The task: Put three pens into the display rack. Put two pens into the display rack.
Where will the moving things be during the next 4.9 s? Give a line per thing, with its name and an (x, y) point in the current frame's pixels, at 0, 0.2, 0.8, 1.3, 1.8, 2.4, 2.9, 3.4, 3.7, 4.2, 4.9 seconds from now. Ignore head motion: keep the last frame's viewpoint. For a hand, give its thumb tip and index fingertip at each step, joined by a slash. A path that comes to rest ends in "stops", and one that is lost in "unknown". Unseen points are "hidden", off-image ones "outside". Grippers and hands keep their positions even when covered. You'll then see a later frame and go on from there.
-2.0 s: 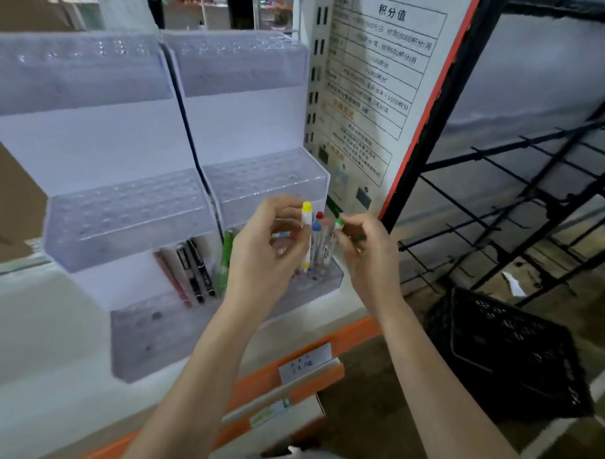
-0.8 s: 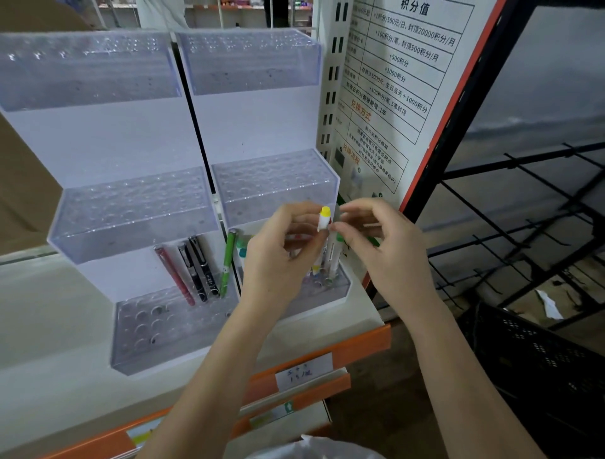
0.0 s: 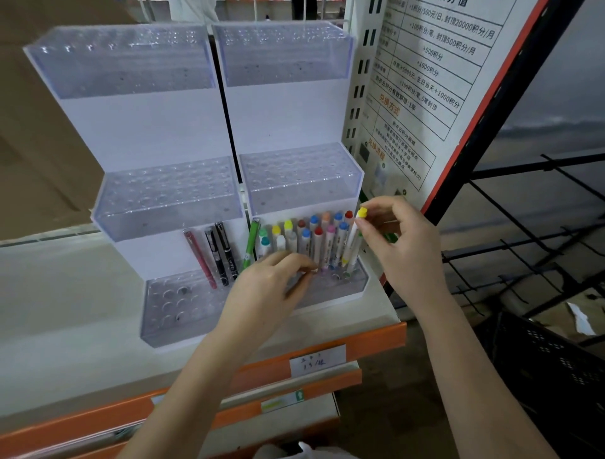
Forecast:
white pen with yellow cap: (353, 238) (345, 251) (338, 255) stops
translucent green pen: (251, 244) (251, 244) (251, 244) (245, 253) (239, 254) (239, 254) (242, 254) (239, 251) (241, 251) (244, 242) (244, 242)
left hand: (313, 271)/(314, 268) (300, 276)/(304, 273) (256, 292)/(262, 290) (214, 296)/(227, 292) (204, 293)/(215, 290) (200, 292)/(209, 290) (199, 291)/(210, 289) (200, 289)/(212, 288) (200, 287)/(212, 286) (182, 285)/(192, 285) outside
right hand: (357, 218)/(360, 206) (349, 233)/(354, 222) (323, 226)/(330, 221) (255, 225)/(260, 221) (240, 225)/(246, 220) (238, 234)/(241, 225) (242, 232)/(247, 230) (230, 228)/(240, 222) (231, 230)/(242, 220) (215, 259)/(219, 248) outside

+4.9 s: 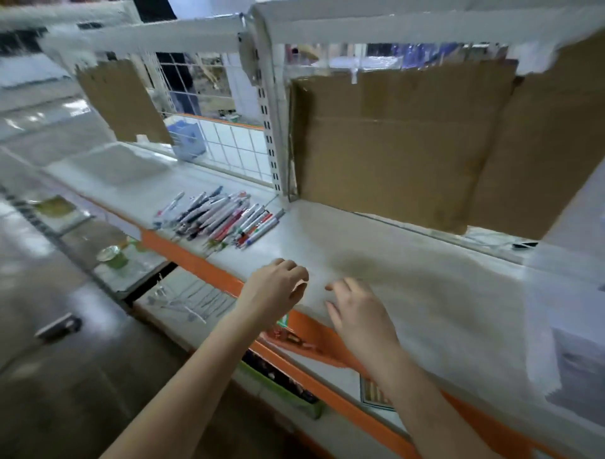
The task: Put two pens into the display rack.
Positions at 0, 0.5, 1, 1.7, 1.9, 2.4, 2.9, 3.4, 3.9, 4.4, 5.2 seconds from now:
white pen with mint cap: hidden hidden hidden (230, 180) (236, 177) (301, 290) outside outside outside outside outside
white pen with printed barrel: hidden hidden hidden (229, 208) (232, 200) (291, 308) outside outside outside outside outside
left hand: (299, 289)/(301, 285) (211, 217)/(216, 214) (227, 189)/(232, 189) (228, 179)/(231, 178) (233, 181)/(232, 177) (295, 297)/(292, 291) outside outside outside outside outside
right hand: (324, 326)/(325, 304) (228, 216)/(234, 214) (234, 194)/(245, 203) (246, 187)/(245, 191) (256, 186)/(251, 186) (321, 320)/(313, 316) outside unknown

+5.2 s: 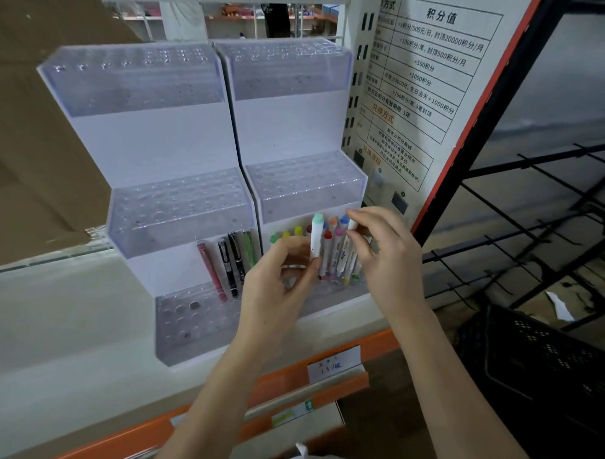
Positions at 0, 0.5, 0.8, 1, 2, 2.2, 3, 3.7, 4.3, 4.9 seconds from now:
white pen with mint cap: (316, 242) (314, 247) (316, 249) (314, 250) (338, 245) (341, 244) (339, 264) (330, 263) hidden hidden
white pen with printed barrel: (346, 248) (345, 251) (341, 263) (340, 263) (340, 265) (340, 265) (340, 265) (340, 265) hidden hidden
left hand: (318, 261)/(321, 245) (317, 264)/(319, 248) (319, 267)/(320, 252) (317, 268)/(316, 254) (312, 277)/(315, 263) (299, 288)/(299, 286) (295, 289)/(294, 292) (278, 303)/(280, 301) (52, 424)/(56, 400) outside
right hand: (353, 228)/(353, 210) (354, 230)/(354, 213) (343, 244)/(342, 225) (342, 241)/(340, 226) (343, 227)/(343, 209) (345, 225)/(347, 206) (325, 242)/(335, 242) (319, 306)/(320, 294) (115, 416)/(108, 404) outside

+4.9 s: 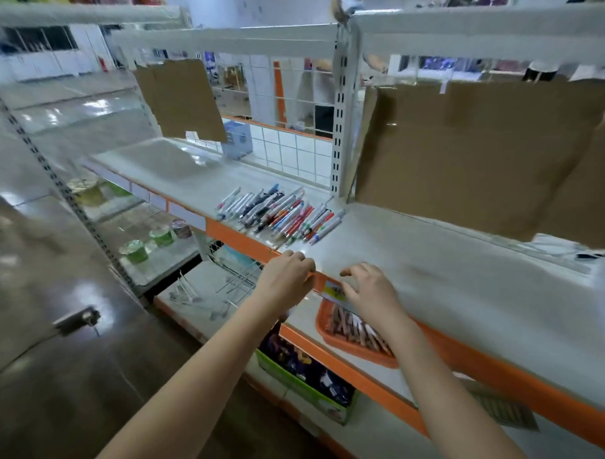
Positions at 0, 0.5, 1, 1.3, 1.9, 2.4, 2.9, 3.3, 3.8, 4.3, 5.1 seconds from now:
white pen with pink cap: hidden hidden hidden hidden (343, 215) (516, 386) outside outside outside outside outside
white pen with white cap: hidden hidden hidden hidden (340, 201) (499, 331) outside outside outside outside outside
left hand: (316, 267)/(314, 265) (288, 200)/(289, 197) (295, 189)/(288, 197) (291, 190)/(282, 183) (346, 196)/(348, 195) (510, 331)/(524, 327) outside outside outside outside outside
right hand: (343, 276)/(341, 269) (318, 213)/(318, 214) (309, 202)/(310, 209) (311, 203)/(308, 202) (351, 204)/(357, 207) (518, 379)/(540, 378) outside outside outside outside outside

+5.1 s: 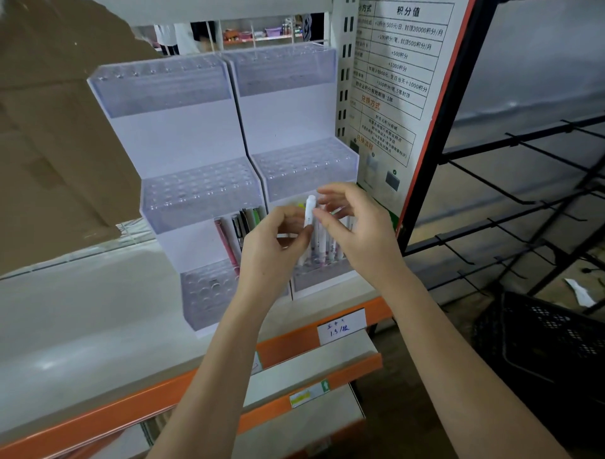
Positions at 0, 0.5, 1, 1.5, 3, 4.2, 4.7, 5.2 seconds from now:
white pen with white cap: (308, 225) (315, 219) (313, 232) (310, 245) hidden hidden hidden hidden
white pen with blue-violet cap: hidden hidden hidden hidden hidden outside outside (232, 372)
white pen with pale gray cap: hidden hidden hidden hidden hidden outside outside (181, 347)
left hand: (309, 226)/(311, 215) (289, 252)/(297, 247) (289, 266)/(290, 263) (286, 263)/(289, 259) outside outside outside (199, 325)/(184, 323)
right hand: (316, 208)/(317, 192) (321, 199)/(322, 188) (312, 211)/(315, 204) (311, 218)/(314, 222) outside outside outside/(4, 358) (239, 350)/(247, 332)

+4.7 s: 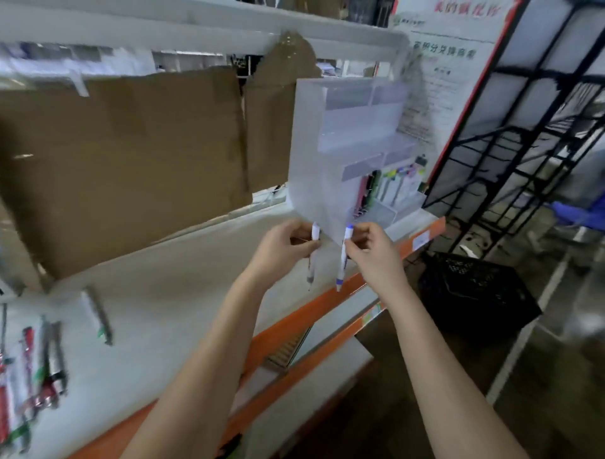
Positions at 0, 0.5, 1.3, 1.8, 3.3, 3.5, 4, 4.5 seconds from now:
white pen with blue-violet cap: (344, 257) (436, 230) (420, 171) (405, 182) hidden hidden hidden (407, 189)
white pen with pale gray cap: (313, 254) (411, 222) (404, 175) (402, 179) (414, 176) (408, 180) (396, 192) (402, 186)
left hand: (317, 243)/(320, 236) (415, 212)/(420, 206) (407, 170)/(408, 165) (406, 172)/(405, 166) (400, 189)/(400, 185) (393, 205)/(392, 205) stops
right hand: (343, 238)/(348, 228) (437, 219)/(443, 208) (420, 165)/(426, 153) (405, 176)/(408, 164) (417, 162)/(419, 158) (412, 165)/(412, 161) (395, 186)/(399, 185) (414, 190)/(410, 192)

